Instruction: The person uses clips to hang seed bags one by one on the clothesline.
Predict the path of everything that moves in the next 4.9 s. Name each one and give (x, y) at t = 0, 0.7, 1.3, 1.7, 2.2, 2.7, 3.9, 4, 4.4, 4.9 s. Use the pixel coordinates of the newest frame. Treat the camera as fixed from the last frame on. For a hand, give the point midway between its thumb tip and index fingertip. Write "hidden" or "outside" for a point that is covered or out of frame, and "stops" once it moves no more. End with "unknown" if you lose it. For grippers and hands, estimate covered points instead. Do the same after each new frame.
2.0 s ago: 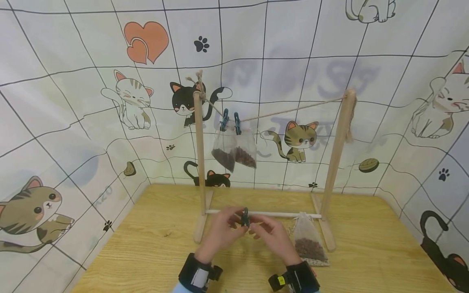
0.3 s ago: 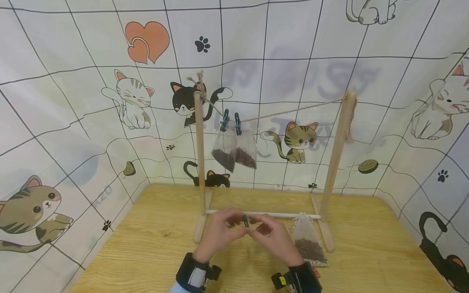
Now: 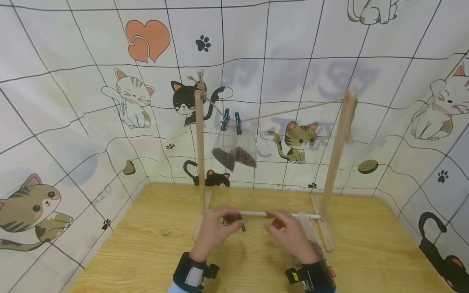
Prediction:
dark green clip: (241, 223) (239, 218) (239, 220) (241, 221) (243, 222) (251, 205) (259, 115) (259, 115) (259, 118) (263, 120)
mesh bag of dark red seeds: (311, 236) (311, 236) (306, 240) (306, 240) (308, 242) (304, 233) (280, 170) (280, 170) (278, 165) (275, 148)
left hand: (246, 220) (242, 213) (242, 214) (243, 215) (246, 217) (253, 199) (261, 104) (261, 103) (262, 107) (265, 110)
right hand: (267, 219) (304, 215) (311, 223) (310, 224) (313, 230) (308, 223) (286, 156) (286, 154) (284, 150) (282, 130)

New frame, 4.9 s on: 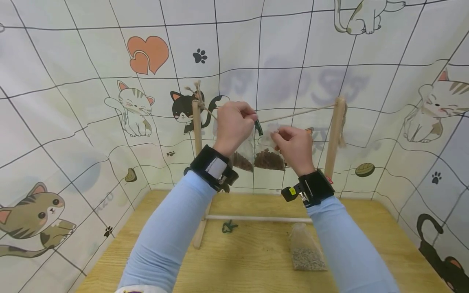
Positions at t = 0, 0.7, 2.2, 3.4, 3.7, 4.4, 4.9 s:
left hand: (259, 116) (262, 119) (240, 149) (232, 201) (235, 208) (237, 226) (235, 231)
right hand: (276, 135) (268, 134) (291, 151) (290, 215) (285, 220) (260, 229) (259, 231)

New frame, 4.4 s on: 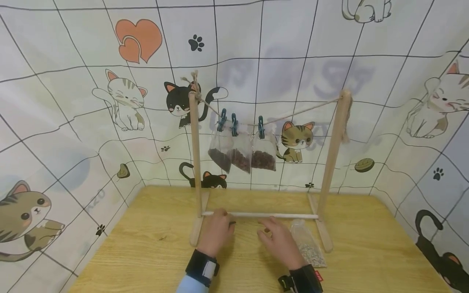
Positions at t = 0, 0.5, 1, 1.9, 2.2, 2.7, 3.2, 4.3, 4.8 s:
dark green clip: (232, 222) (230, 221) (231, 233) (255, 219) (257, 220) (258, 223) (252, 223) (249, 231) (249, 230)
left hand: (235, 223) (233, 228) (230, 236) (259, 224) (259, 221) (257, 218) (252, 216) (249, 221) (250, 222)
right hand: (260, 226) (258, 229) (258, 232) (257, 224) (259, 225) (259, 225) (272, 220) (304, 226) (306, 227)

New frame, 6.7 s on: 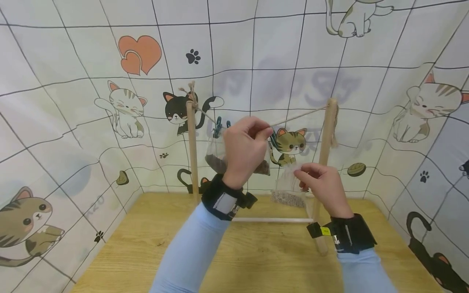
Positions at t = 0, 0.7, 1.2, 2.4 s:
mesh bag of pale seeds: (289, 188) (291, 165) (288, 157) (283, 153)
left hand: (274, 129) (277, 109) (277, 112) (286, 121)
right hand: (298, 172) (299, 150) (294, 140) (287, 133)

